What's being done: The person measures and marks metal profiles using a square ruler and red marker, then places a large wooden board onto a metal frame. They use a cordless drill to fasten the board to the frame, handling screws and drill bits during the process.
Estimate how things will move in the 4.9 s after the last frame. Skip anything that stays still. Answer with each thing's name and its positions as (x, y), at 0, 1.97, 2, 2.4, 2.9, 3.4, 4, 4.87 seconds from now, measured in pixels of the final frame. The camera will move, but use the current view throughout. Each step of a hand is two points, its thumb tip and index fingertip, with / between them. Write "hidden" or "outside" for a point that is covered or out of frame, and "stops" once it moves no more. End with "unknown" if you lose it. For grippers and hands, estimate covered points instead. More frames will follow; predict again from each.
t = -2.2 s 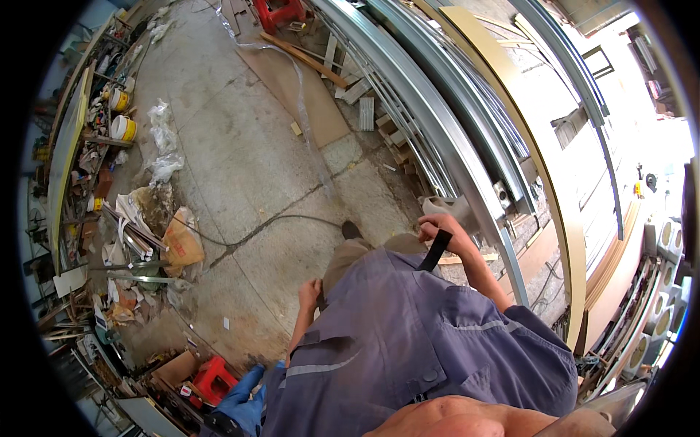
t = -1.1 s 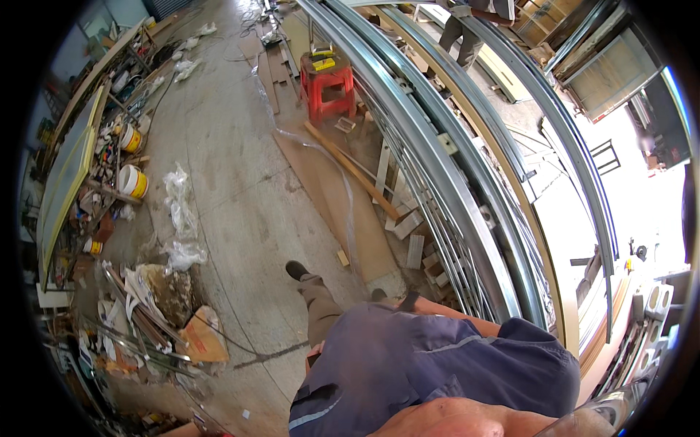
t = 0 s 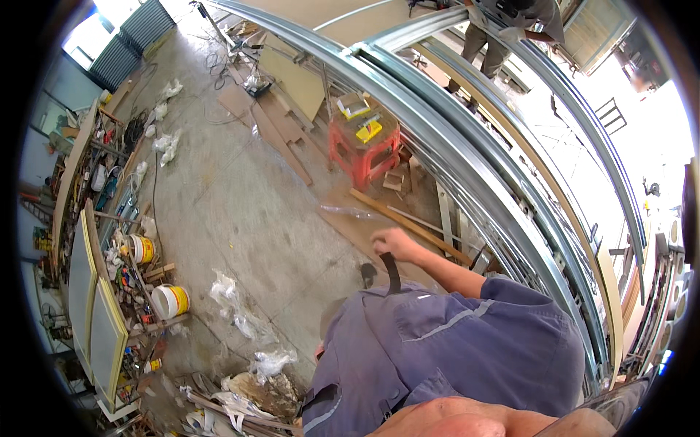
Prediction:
black twist drill bit: hidden (406, 3) (406, 3) (409, 14) (363, 11) outside (368, 5) (362, 15)
left hand: (326, 335)/(326, 340) (381, 5)/(390, 0) (386, 6)/(396, 0) (412, 9)/(417, 9) (367, 11)/(368, 10) outside outside outside
right hand: (378, 244)/(375, 242) (359, 55)/(365, 56) (360, 56)/(365, 56) (361, 55)/(365, 55) (363, 57)/(367, 57) (342, 18)/(358, 12) (337, 17)/(345, 15) (331, 17)/(332, 17)

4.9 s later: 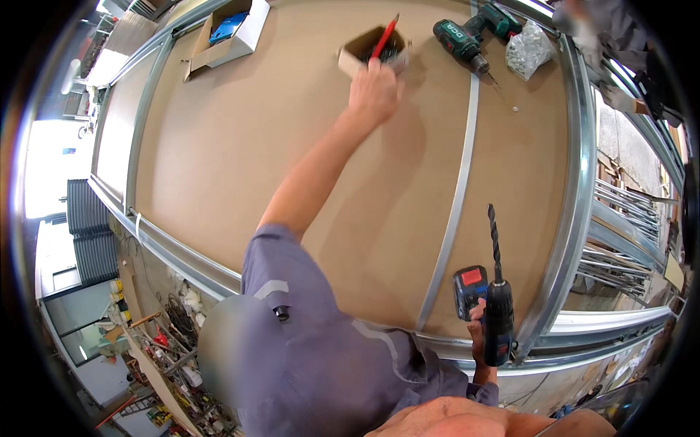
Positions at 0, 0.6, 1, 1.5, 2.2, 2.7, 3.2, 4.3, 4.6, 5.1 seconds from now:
blue cordless drill: (492, 315) (492, 324) (488, 328) outside (462, 433) (443, 411) (469, 393) (462, 394) (462, 395) (462, 400)
black twist drill bit: (494, 240) (494, 187) (495, 182) (422, 347) (395, 228) (383, 184) (475, 218) stops
small cardboard box of screws: (373, 52) (376, 120) stops
left hand: (397, 86)/(383, 78) (325, 319)/(319, 313) (320, 318)/(317, 315) (407, 346)/(469, 342) (458, 332)/(434, 352) (413, 225)/(408, 242) (379, 133)/(375, 128) (372, 109)/(366, 104) (368, 109)/(358, 98) (374, 99)/(377, 90)
right hand: (471, 321)/(473, 318) (475, 300)/(481, 291) (478, 299)/(486, 293) (440, 398)/(488, 383) (422, 391)/(463, 372) (423, 372)/(462, 347) (450, 372)/(460, 368) (438, 382)/(467, 361) stops

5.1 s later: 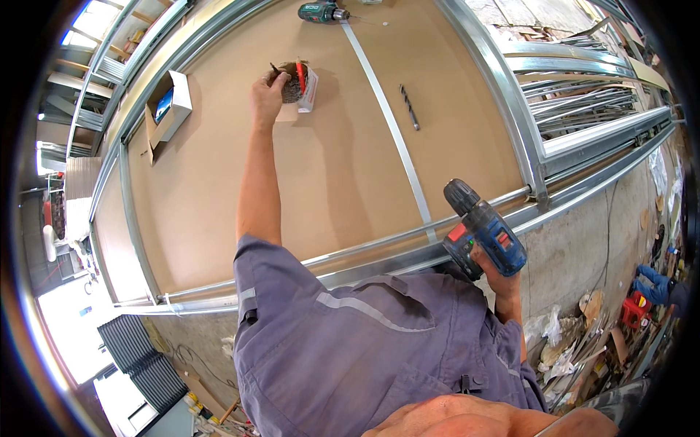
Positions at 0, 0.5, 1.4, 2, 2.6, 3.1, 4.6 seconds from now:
blue cordless drill: (488, 231) (494, 238) (495, 246) (470, 233) (480, 238) (489, 226) (513, 251)
screwdriver bit with orange band: (275, 70) (366, 154) (450, 163) (429, 126) (444, 126) (416, 142) (415, 140)
left hand: (283, 75)/(282, 70) (370, 127)/(375, 115) (459, 163)/(463, 158) (444, 136)/(459, 158) (466, 143)/(477, 165) (453, 125)/(489, 146) (415, 151)/(424, 145)
right hand: (470, 255)/(483, 223) (482, 253)/(487, 236) (472, 260)/(495, 227) (450, 243)/(481, 206) (456, 244)/(484, 207) (472, 240)/(486, 213) (507, 268)/(496, 231)

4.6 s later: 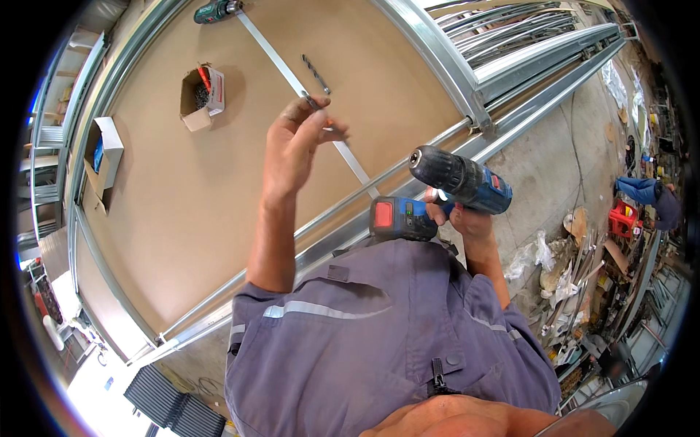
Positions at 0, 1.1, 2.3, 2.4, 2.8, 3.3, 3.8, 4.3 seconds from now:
blue cordless drill: (459, 190) (457, 187) (419, 174) (421, 175) (430, 180) (438, 181) (444, 186) (444, 183)
screwdriver bit with orange band: (314, 105) (363, 130) (327, 65) (327, 71) (341, 67) (360, 92) (334, 89) (361, 92)
left hand: (316, 116)/(325, 107) (345, 121)/(356, 115) (347, 74)/(372, 95) (346, 76)/(370, 98) (352, 89)/(396, 97) (346, 66)/(381, 90) (293, 60)/(328, 76) (327, 69)/(367, 83)
right hand: (457, 212)/(433, 174) (452, 215)/(437, 171) (401, 190)/(419, 148) (401, 193)/(420, 148) (404, 195)/(429, 146) (409, 204)/(439, 155) (416, 213)/(435, 169) (423, 201)/(424, 185)

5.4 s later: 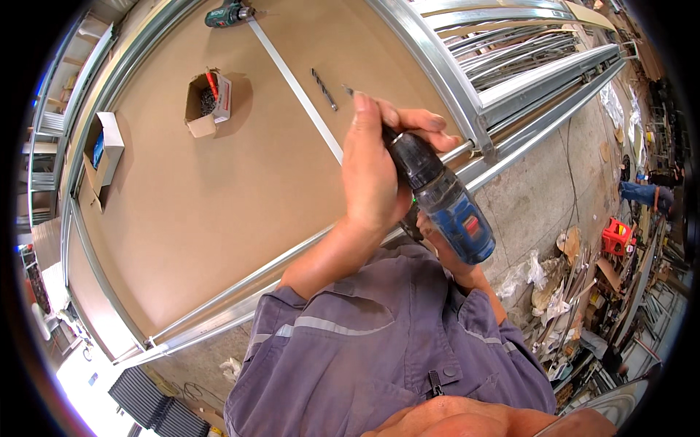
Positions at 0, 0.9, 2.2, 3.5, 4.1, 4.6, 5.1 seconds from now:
blue cordless drill: (446, 204) (417, 206) (387, 110) stops
screwdriver bit with orange band: (363, 104) (357, 84) (381, 30) (390, 28) stops
thin-framed eyeglasses: hidden hidden hidden (542, 222) (431, 229) (479, 225) hidden
left hand: (352, 97)/(391, 120) (350, 95)/(383, 115) (393, 49)/(395, 58) (471, 184)/(484, 171) (394, 226)/(401, 212) (399, 234)/(400, 231) (414, 236)/(417, 225)
right hand: (415, 231)/(435, 188) (393, 221)/(414, 170) (371, 122)/(391, 90) (589, 256)/(571, 259) (453, 220)/(446, 225) (478, 235)/(472, 239) (429, 251)/(427, 255)

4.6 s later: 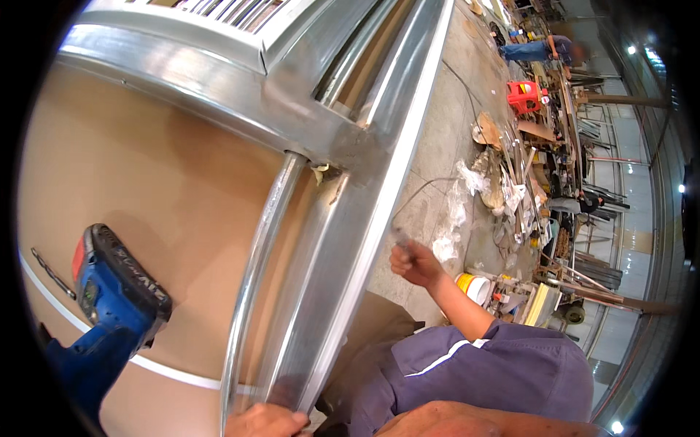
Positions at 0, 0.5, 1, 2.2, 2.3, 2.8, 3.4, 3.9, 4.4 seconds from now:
thin-framed eyeglasses: (402, 227) hidden hidden (392, 365) (386, 405) outside outside hidden hidden
left hand: (298, 427)/(295, 416) (322, 429)/(310, 419) (308, 427)/(296, 413) outside/(333, 436) outside outside outside unknown
right hand: (410, 241)/(406, 253) (359, 271)/(360, 276) (356, 281)/(361, 287) (437, 340)/(429, 343) (433, 376)/(422, 375) outside (556, 428)/outside unknown

